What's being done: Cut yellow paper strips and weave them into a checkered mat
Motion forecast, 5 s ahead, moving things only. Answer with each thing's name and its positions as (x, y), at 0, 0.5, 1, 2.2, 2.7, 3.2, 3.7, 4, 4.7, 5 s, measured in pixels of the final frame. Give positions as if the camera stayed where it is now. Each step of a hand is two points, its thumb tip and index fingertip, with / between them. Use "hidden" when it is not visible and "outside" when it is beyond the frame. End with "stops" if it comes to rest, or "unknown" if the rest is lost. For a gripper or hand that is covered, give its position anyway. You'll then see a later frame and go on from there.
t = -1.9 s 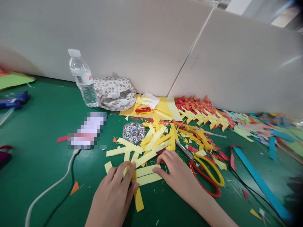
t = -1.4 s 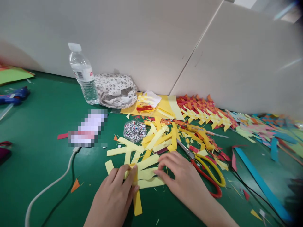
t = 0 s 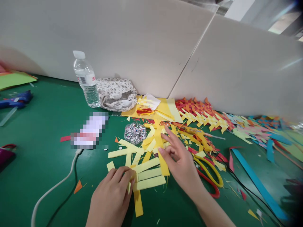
woven yellow paper strip mat: (142, 177) (137, 181) (136, 181) (137, 176) (140, 175) (140, 175) (142, 177) (141, 173) (143, 186) (144, 184)
golden yellow paper strip: (161, 153) (140, 173) (139, 178) (140, 168) (141, 166) (142, 166) (145, 173) (142, 166) (157, 209) (157, 209)
left hand: (129, 179)/(135, 175) (127, 180)/(134, 175) (127, 181)/(134, 176) (135, 182)/(133, 167) (131, 185)/(139, 175) (133, 178)/(134, 167) (137, 179)/(139, 175) (135, 178)/(137, 171) (140, 212)/(145, 199) (136, 203)/(145, 195)
right hand: (163, 148)/(166, 129) (145, 176)/(141, 154) (142, 182)/(140, 176) (152, 187)/(139, 173) (153, 182)/(152, 161) (150, 177)/(148, 179) (152, 180)/(148, 179) (161, 183)/(160, 183) (173, 173)/(170, 167) (161, 181)/(164, 180)

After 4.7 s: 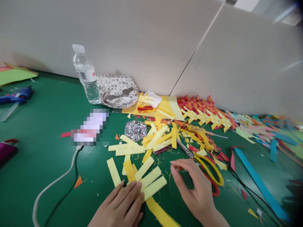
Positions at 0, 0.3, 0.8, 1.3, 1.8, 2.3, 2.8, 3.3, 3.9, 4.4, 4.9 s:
woven yellow paper strip mat: (143, 183) (143, 181) (144, 175) (142, 176) (141, 175) (136, 177) (141, 174) stops
golden yellow paper strip: (155, 209) (155, 209) (155, 209) (155, 209) (155, 209) (155, 209) (155, 209) (155, 209) (159, 202) (160, 198) (143, 174)
left hand: (140, 209)/(145, 195) (136, 200)/(145, 191) (140, 193)/(147, 184) (135, 199)/(141, 188) (134, 189)/(140, 178) (137, 193)/(139, 184) (133, 191)/(143, 185) (132, 192)/(144, 183) (133, 192)/(143, 181) (133, 192)/(141, 182) (133, 192)/(140, 182)
right hand: (173, 171)/(171, 165) (161, 179)/(164, 178) (178, 161)/(180, 162) (162, 173)/(167, 175) (157, 171)/(158, 178) (136, 184)/(133, 175) (150, 158)/(154, 157) (153, 162)/(154, 165) (149, 179)/(139, 164) (165, 196)/(156, 191) (150, 179)/(147, 162)

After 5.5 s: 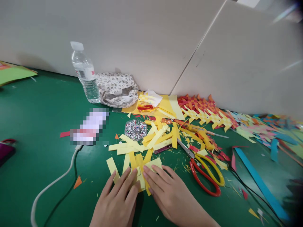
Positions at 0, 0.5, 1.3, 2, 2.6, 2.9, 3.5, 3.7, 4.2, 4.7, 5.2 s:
woven yellow paper strip mat: (141, 174) (142, 174) (149, 169) (145, 170) (153, 148) (153, 140) (162, 133) (163, 136) (154, 144) stops
golden yellow paper strip: (143, 173) (144, 176) (149, 183) hidden hidden hidden hidden hidden hidden hidden hidden
left hand: (135, 192)/(141, 184) (134, 190)/(136, 177) (139, 185)/(149, 166) (128, 194)/(151, 176) (151, 146)/(147, 152) (156, 141)/(151, 142) (167, 127)/(157, 132) (170, 130)/(161, 136) (156, 139)/(156, 141) (153, 132)/(152, 133) (151, 131)/(151, 134)
right hand: (152, 192)/(142, 175) (148, 193)/(146, 169) (158, 206)/(150, 181) (152, 187)/(147, 181) (162, 138)/(158, 136) (162, 130)/(159, 131) (171, 119)/(168, 121) (170, 123)/(169, 124) (162, 136)/(161, 138) (162, 134)/(159, 136) (166, 133)/(165, 127)

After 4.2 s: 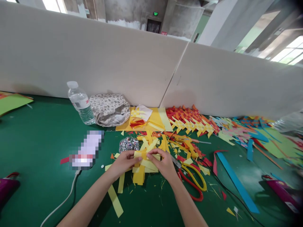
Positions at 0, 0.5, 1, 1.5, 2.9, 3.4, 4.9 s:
woven yellow paper strip mat: (143, 162) (141, 162) (142, 162) (143, 160) (145, 156) (141, 149) (145, 156)
left hand: (144, 158)/(144, 158) (141, 152)/(141, 151) (140, 151)/(140, 153) (140, 151)/(139, 152) (142, 157)/(142, 147) (134, 151)/(133, 137) (141, 155)/(144, 147)
right hand: (149, 154)/(148, 156) (149, 152)/(147, 153) (152, 152)/(151, 145) (149, 157)/(152, 145) (152, 156)/(157, 141) (160, 150)/(151, 166) (150, 156)/(152, 149)

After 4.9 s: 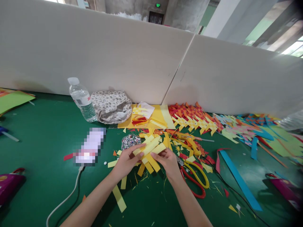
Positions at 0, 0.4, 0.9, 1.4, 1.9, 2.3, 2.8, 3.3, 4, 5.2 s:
woven yellow paper strip mat: (148, 154) (149, 154) (150, 153) (152, 153) (153, 159) (153, 160) (152, 160) (153, 158) (151, 157) (147, 156)
left hand: (144, 153)/(146, 145) (145, 154)/(147, 145) (146, 155)/(147, 146) (148, 156)/(148, 146) (148, 161)/(147, 154) (148, 163)/(147, 155) (150, 163)/(144, 160) (149, 163)/(144, 159) (150, 166)/(147, 158) (150, 161)/(148, 158)

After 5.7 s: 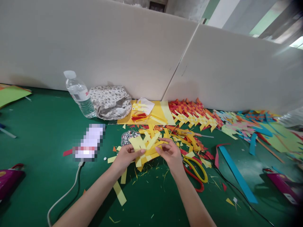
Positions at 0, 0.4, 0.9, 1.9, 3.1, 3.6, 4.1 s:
left hand: (147, 151)/(144, 151) (144, 147)/(142, 143) (147, 151)/(144, 144) (146, 154)/(144, 140) (146, 154)/(144, 142) (146, 152)/(142, 141) (146, 150)/(142, 140)
right hand: (157, 147)/(160, 140) (152, 149)/(156, 139) (154, 149)/(158, 138) (151, 153)/(156, 139) (149, 155)/(153, 140) (149, 156)/(153, 141) (152, 153)/(156, 141)

